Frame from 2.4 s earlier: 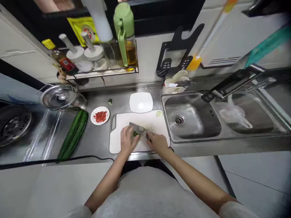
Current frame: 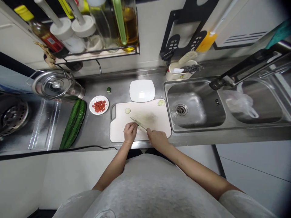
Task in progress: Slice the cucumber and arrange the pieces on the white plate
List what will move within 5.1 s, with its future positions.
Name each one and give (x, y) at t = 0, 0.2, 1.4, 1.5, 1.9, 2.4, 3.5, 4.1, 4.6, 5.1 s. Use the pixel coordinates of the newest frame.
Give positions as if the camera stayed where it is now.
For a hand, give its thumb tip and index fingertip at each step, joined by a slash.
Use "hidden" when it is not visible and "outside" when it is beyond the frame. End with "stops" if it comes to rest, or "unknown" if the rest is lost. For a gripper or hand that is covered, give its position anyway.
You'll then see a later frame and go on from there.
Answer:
kitchen knife with black handle: (145, 128) (145, 129) (142, 127) (142, 127) (142, 127) (141, 126) (142, 125) (141, 125) (142, 125) (149, 122)
left hand: (136, 126)/(137, 124) (136, 125)/(137, 125) (136, 125)/(137, 126) (135, 126)/(137, 125) (136, 125)/(137, 125) (135, 125)/(137, 126) (135, 126)/(137, 125) (135, 126)/(137, 125) (135, 125)/(137, 124) (133, 125)/(132, 121)
right hand: (148, 134)/(149, 133) (150, 133)/(150, 133) (149, 133)/(147, 133) (149, 132)/(147, 132) (148, 131)/(147, 132) (148, 131)/(146, 131) (147, 130)/(146, 130) (147, 129)/(145, 129) (147, 128)/(145, 129) (154, 126)/(151, 124)

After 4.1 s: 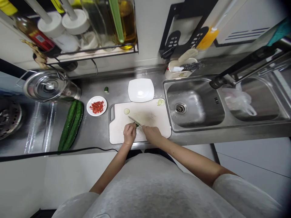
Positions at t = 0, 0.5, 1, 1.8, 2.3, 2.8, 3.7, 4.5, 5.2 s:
kitchen knife with black handle: (141, 126) (141, 126) (149, 123) (158, 122) (160, 118) (166, 120) (148, 128) (144, 129) (142, 129)
thin round cucumber slice: hidden hidden (143, 120) (146, 121) (139, 117) (130, 111) stops
left hand: (135, 126)/(137, 126) (135, 126)/(137, 125) (132, 126)/(131, 122) (144, 125)/(145, 121) (139, 117)/(140, 116) (130, 112)/(130, 108) (135, 127)/(136, 124) stops
right hand: (147, 130)/(145, 130) (147, 129)/(145, 130) (153, 126)/(151, 125) (156, 123)/(153, 119) (162, 119)/(159, 116) (169, 122)/(165, 119) (151, 131)/(152, 131) (152, 135)/(148, 133) (149, 135)/(146, 135)

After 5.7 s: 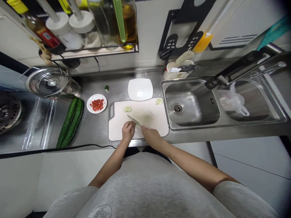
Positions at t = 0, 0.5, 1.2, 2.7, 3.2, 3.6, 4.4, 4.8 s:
kitchen knife with black handle: (140, 125) (139, 125) (140, 124) (139, 123) (139, 123) (140, 123) (157, 121) (165, 121)
thin round cucumber slice: hidden hidden hidden hidden hidden hidden (144, 121) (136, 114)
left hand: (134, 125)/(136, 124) (134, 125)/(136, 124) (134, 124)/(136, 124) (134, 124)/(136, 123) (134, 124)/(136, 123) (134, 124)/(136, 122) (143, 125)/(144, 124) (136, 114)/(135, 115)
right hand: (146, 131)/(144, 131) (146, 131)/(144, 130) (146, 131)/(144, 129) (145, 128)/(143, 128) (145, 128)/(142, 127) (146, 127)/(143, 126) (155, 124)/(152, 120) (168, 125)/(165, 121)

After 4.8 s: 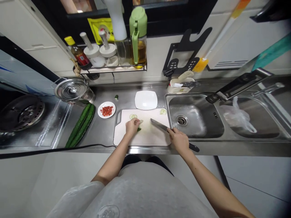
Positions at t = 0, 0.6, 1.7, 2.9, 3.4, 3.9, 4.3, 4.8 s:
kitchen knife with black handle: (168, 130) (169, 132) (147, 133) (145, 133) stops
left hand: (141, 122)/(140, 122) (135, 115)/(134, 114) (139, 130)/(140, 129) (138, 130)/(139, 131) stops
right hand: (171, 134)/(168, 130) (170, 135)/(168, 131) (150, 137)/(150, 137) (150, 138)/(148, 139) (149, 137)/(148, 139) stops

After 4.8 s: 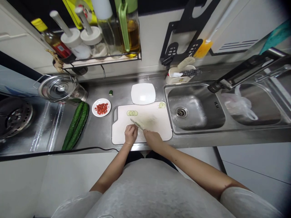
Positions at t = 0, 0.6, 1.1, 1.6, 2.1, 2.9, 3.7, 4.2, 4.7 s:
kitchen knife with black handle: (143, 129) (142, 128) (141, 127) (141, 126) (141, 126) (148, 125) (161, 125) (170, 120) (172, 122)
thin round cucumber slice: hidden hidden hidden hidden hidden (142, 122) (150, 123) (145, 117) (138, 113)
left hand: (136, 127)/(138, 128) (136, 127)/(138, 128) (136, 127)/(138, 127) (136, 127)/(138, 128) (136, 127)/(138, 127) (135, 127)/(132, 122) (149, 126)/(150, 126) (143, 117)/(143, 118) (136, 112)/(136, 112)
right hand: (147, 134)/(146, 135) (147, 133)/(145, 134) (146, 132)/(144, 132) (146, 131)/(144, 132) (146, 131)/(144, 131) (153, 128)/(150, 127) (162, 127)/(158, 123) (172, 124)/(169, 119) (174, 125)/(172, 121)

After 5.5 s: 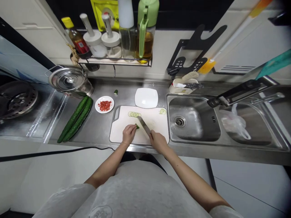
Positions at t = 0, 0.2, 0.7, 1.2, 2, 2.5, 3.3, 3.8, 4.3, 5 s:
kitchen knife with black handle: (149, 131) (147, 132) (145, 132) (144, 132) (142, 132) (141, 131) stops
right hand: (150, 134)/(151, 135) (149, 135)/(150, 136) (147, 137)/(148, 137) (149, 138)/(147, 138) (147, 137)/(145, 138) (145, 136)/(144, 137) (145, 136)/(143, 136) stops

